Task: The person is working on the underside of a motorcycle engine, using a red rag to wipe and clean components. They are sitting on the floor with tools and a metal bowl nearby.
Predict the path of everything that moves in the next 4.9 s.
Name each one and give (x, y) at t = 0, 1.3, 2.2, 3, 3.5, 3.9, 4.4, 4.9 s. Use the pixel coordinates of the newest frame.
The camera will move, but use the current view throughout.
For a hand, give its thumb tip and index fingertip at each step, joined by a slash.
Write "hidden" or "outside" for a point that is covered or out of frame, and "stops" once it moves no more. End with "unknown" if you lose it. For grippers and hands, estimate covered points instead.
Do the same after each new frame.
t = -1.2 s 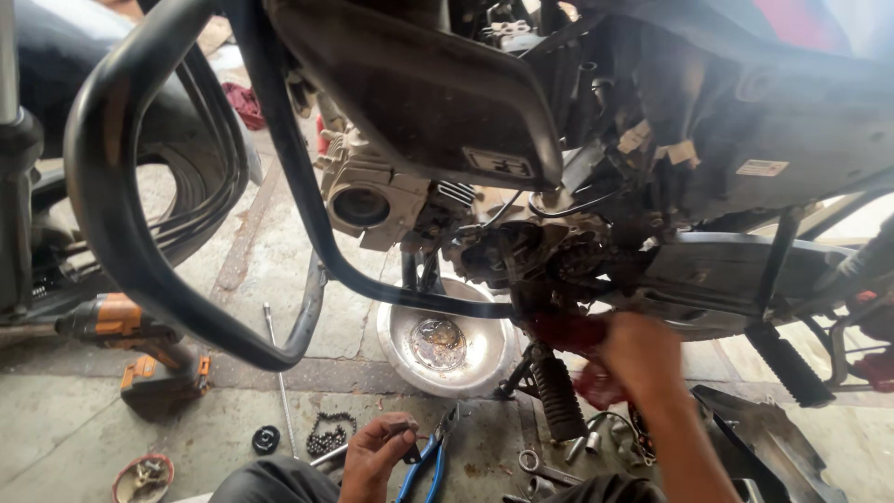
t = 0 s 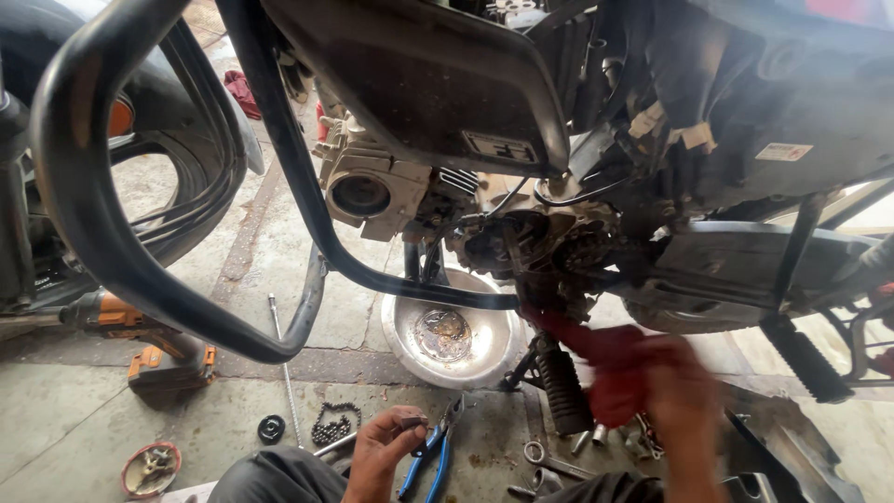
red rag: (615, 366) (446, 421) (421, 418) (417, 394) (444, 423) (419, 424) (422, 425) (428, 422)
small flat dark metal piece: (413, 426) (372, 417) (408, 419) (474, 419) (500, 377) (521, 342) (521, 291) hidden
left hand: (426, 424)/(425, 416) (376, 387)/(381, 382) (425, 414)/(432, 401) (424, 389)/(428, 374) (443, 410)/(452, 408) (414, 404)/(419, 406) stops
right hand: (651, 363)/(639, 344) (479, 376)/(489, 377) (433, 417)/(420, 397) (493, 407)/(481, 394) (432, 453)/(422, 437) (529, 359)/(527, 345) (517, 286)/(523, 279) (515, 284)/(521, 283)

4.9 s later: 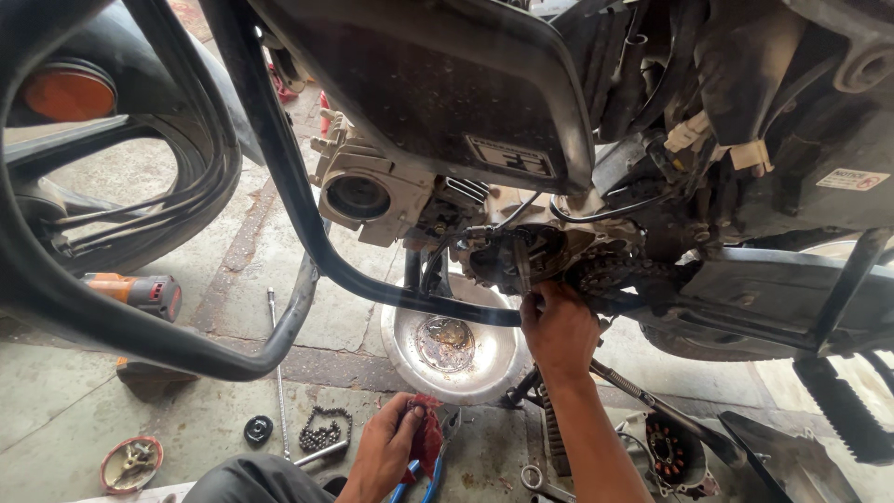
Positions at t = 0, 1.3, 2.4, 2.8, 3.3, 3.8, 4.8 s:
red rag: (426, 433) (399, 331) stops
left hand: (418, 410)/(423, 412) (390, 283)/(393, 301) (393, 283)/(394, 303) (391, 286)/(396, 304) (393, 282)/(394, 302) stops
right hand: (528, 296)/(535, 296) (523, 296)/(529, 295) (525, 297)/(532, 294) (525, 297)/(533, 294) (502, 282)/(511, 284) (528, 292)/(532, 291) (502, 279)/(515, 283)

